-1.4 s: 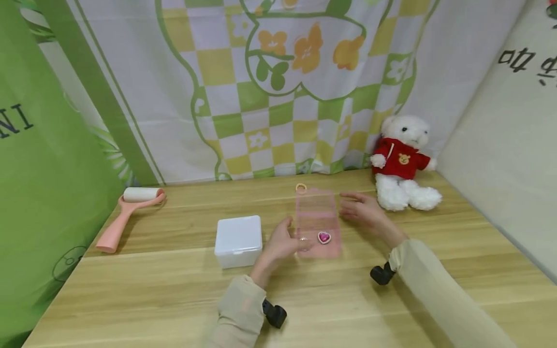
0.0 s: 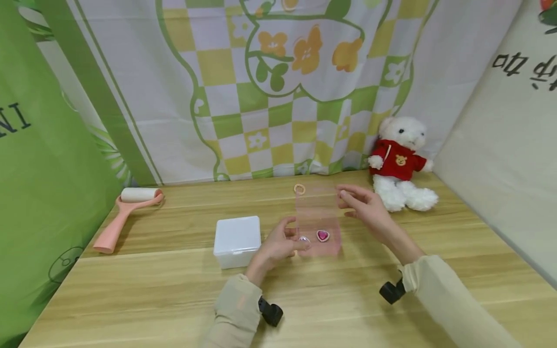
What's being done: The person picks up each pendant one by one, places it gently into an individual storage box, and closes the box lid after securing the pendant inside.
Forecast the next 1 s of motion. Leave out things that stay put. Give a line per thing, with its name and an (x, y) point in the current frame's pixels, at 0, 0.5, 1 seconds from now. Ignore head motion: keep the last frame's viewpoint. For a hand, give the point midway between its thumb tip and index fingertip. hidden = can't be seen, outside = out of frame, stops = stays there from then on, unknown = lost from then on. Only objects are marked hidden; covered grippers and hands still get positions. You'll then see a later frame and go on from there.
left hand: (306, 229) (297, 214) (306, 226)
right hand: (342, 190) (340, 224) (337, 231)

